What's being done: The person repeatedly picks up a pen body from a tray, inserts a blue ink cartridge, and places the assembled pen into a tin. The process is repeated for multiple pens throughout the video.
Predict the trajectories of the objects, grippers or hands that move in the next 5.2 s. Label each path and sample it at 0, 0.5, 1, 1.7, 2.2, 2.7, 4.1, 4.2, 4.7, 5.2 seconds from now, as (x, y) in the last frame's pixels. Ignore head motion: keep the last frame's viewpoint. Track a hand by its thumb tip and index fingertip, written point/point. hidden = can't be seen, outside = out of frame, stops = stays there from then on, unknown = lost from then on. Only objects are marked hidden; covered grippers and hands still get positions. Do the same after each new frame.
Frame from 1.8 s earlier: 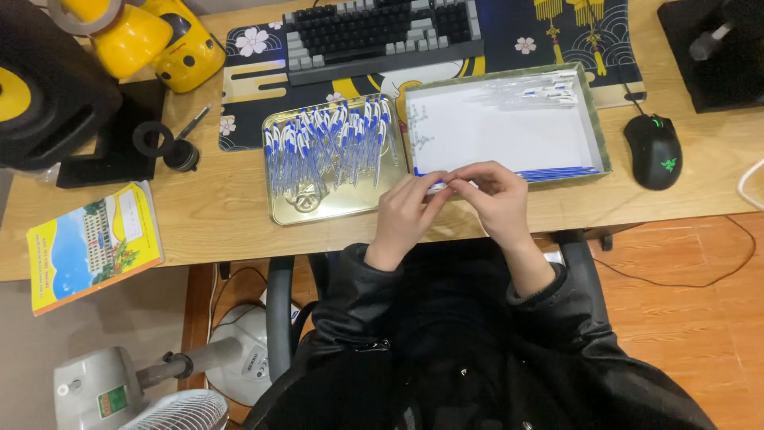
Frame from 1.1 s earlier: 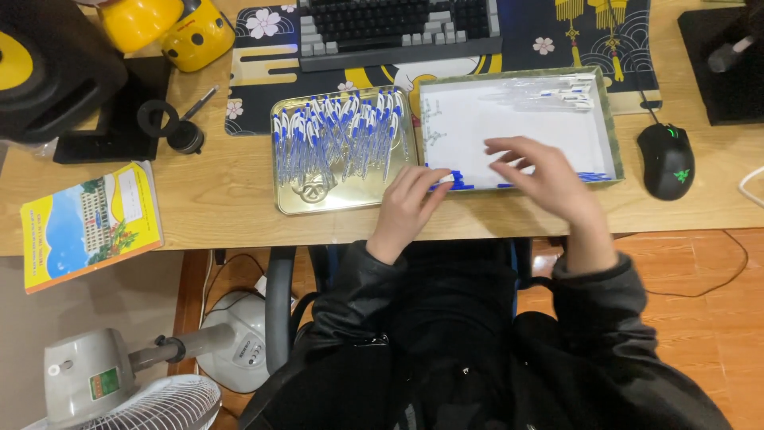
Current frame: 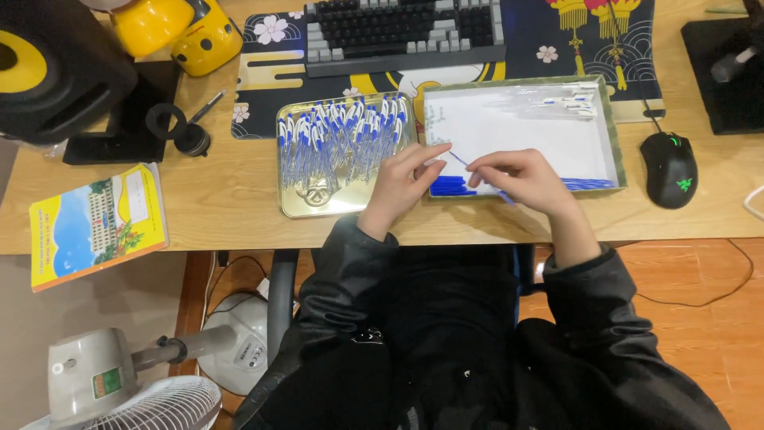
clear pen body with white clip: (420, 170) (424, 148) (436, 157) (446, 140) (432, 132) (446, 146) (443, 157) (439, 166) (442, 180) (434, 192)
thin blue ink cartridge: (481, 177) (504, 122) (498, 124) (504, 123) hidden hidden hidden hidden hidden hidden
blue pen plunger: hidden hidden hidden hidden hidden (452, 150) (497, 138) (496, 145) (487, 170) hidden
left hand: (443, 164)/(450, 149) (434, 156)/(432, 141) (443, 165)/(446, 147) (422, 153)/(423, 144) (415, 147)/(416, 138) (430, 158)/(431, 148) (422, 173)/(421, 162) (423, 182)/(422, 171) (422, 186)/(424, 177) (417, 191)/(418, 184)
right hand: (479, 174)/(466, 171) (493, 131)/(489, 123) (493, 128)/(494, 122) (483, 135)/(490, 122) (459, 187)/(460, 179) (458, 152)/(456, 142) (508, 151)/(503, 141) (510, 155)/(510, 142) (490, 189)/(494, 166) (459, 198)/(463, 183)

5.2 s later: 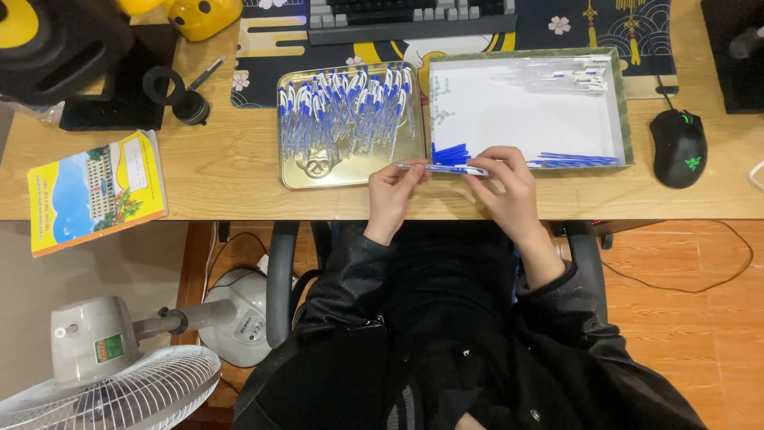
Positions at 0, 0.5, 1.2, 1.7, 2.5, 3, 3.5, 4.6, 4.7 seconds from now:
clear pen body with white clip: (439, 168) (433, 160) (429, 157) (431, 162) (434, 172) (362, 108) hidden hidden hidden
left hand: (421, 167)/(423, 160) (408, 161)/(412, 155) (401, 163)/(406, 156) (405, 163)/(409, 159) (416, 167)/(419, 169) (371, 134)/(364, 112) (417, 158)/(421, 140) (438, 176)/(444, 153) (432, 168)/(437, 154)
right hand: (465, 175)/(469, 158) (482, 166)/(483, 151) (486, 177)/(480, 154) (482, 176)/(479, 157) (462, 178)/(460, 168) (499, 156)/(499, 137) (555, 105)/(554, 83) (452, 162)/(449, 158) (448, 159)/(446, 153)

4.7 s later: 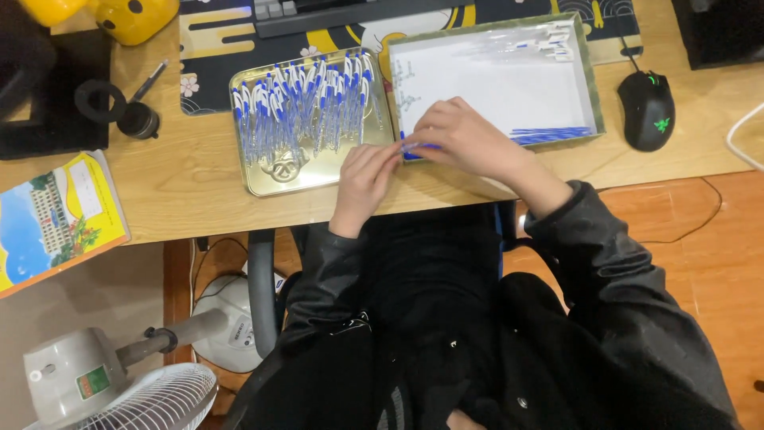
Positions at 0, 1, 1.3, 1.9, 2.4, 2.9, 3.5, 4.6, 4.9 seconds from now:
clear pen body with white clip: (406, 146) (364, 108) (373, 106) (377, 106) (396, 124) (398, 130) (398, 132) (368, 108) (370, 109)
small metal spring: hidden hidden hidden hidden (485, 89) (450, 102) hidden hidden hidden
left hand: (399, 160)/(403, 145) (352, 145)/(347, 128) (354, 145)/(353, 128) (358, 145)/(355, 128) (364, 147)/(369, 137) (366, 149)/(371, 138) (365, 150)/(372, 140) (356, 145)/(362, 137) (362, 146)/(364, 139)
right hand: (414, 150)/(411, 144) (422, 109)/(405, 95) (422, 106)/(407, 97) (419, 95)/(405, 93) (494, 86)/(495, 84) (450, 104)/(452, 104) (441, 110)/(437, 89) (539, 117)/(548, 111) (544, 132)/(549, 125)

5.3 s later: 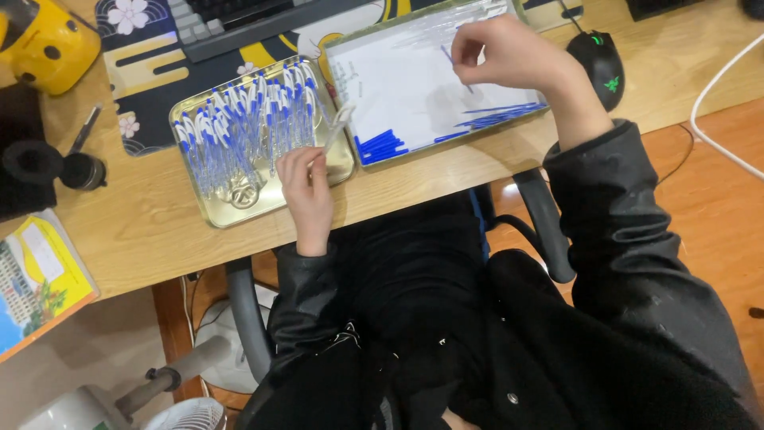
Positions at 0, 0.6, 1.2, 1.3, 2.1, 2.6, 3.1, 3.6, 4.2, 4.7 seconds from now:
clear pen body with white clip: (333, 134) (339, 135) (338, 132) (335, 132) (333, 133) (333, 134) (340, 136) (340, 137) (342, 133) (354, 144)
thin blue ink cartridge: (457, 69) (391, 76) (362, 100) hidden hidden hidden hidden hidden hidden hidden
blue pen plunger: hidden hidden hidden hidden hidden hidden (385, 80) (375, 97) (371, 97) hidden
right hand: (463, 71)/(461, 70) (393, 69)/(397, 67) (366, 104)/(359, 97) (366, 90)/(361, 94) (386, 144)/(380, 135) (391, 139)/(384, 133) (384, 78)/(381, 81) (370, 99)/(369, 96) (394, 99)/(376, 81) (383, 139)/(381, 116)

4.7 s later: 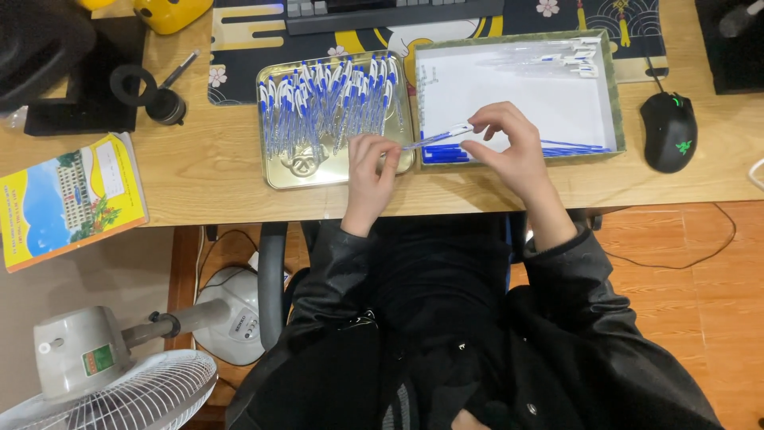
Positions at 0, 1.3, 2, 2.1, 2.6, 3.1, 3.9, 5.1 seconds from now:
clear pen body with white clip: (432, 139) (434, 156) (326, 113) (338, 115) hidden hidden hidden hidden
clear pen body with white clip: hidden hidden hidden hidden (520, 63) (353, 117) (402, 130) (415, 137)
left hand: (399, 149)/(400, 149) (403, 151)/(402, 151) (340, 120)/(322, 106) (343, 121)/(331, 108) (344, 123)/(337, 109) (360, 121)/(377, 123) (404, 139)/(399, 128) (407, 143)/(402, 140)
right hand: (462, 141)/(468, 118) (448, 160)/(448, 147) (515, 93)/(516, 73) (537, 85)/(535, 59) (545, 65)/(535, 58) (435, 108)/(427, 97) (474, 80)/(474, 82) (446, 132)/(442, 127)

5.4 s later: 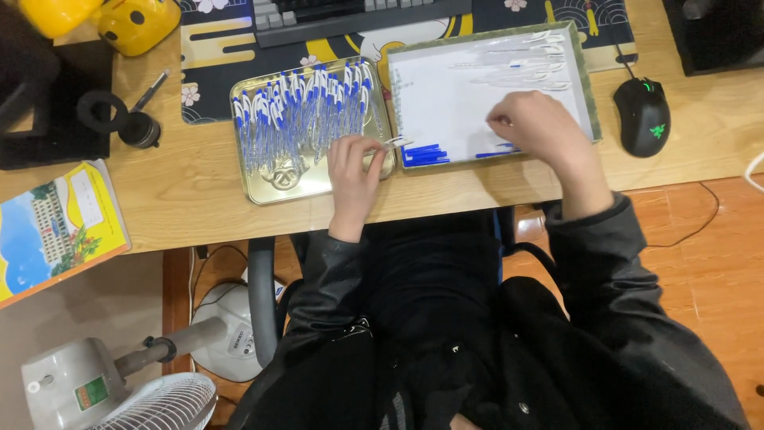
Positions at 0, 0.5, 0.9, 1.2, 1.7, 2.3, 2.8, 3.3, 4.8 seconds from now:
thin blue ink cartridge: hidden (517, 97) (485, 109) (453, 114) (459, 115) hidden hidden hidden hidden
right hand: (497, 126)/(489, 121) (526, 108)/(529, 102) (492, 99)/(475, 100) (458, 113)/(456, 108) (447, 122)/(446, 116) (413, 137)/(407, 128) (403, 154)/(401, 133) (403, 151)/(400, 132) (423, 139)/(414, 129)

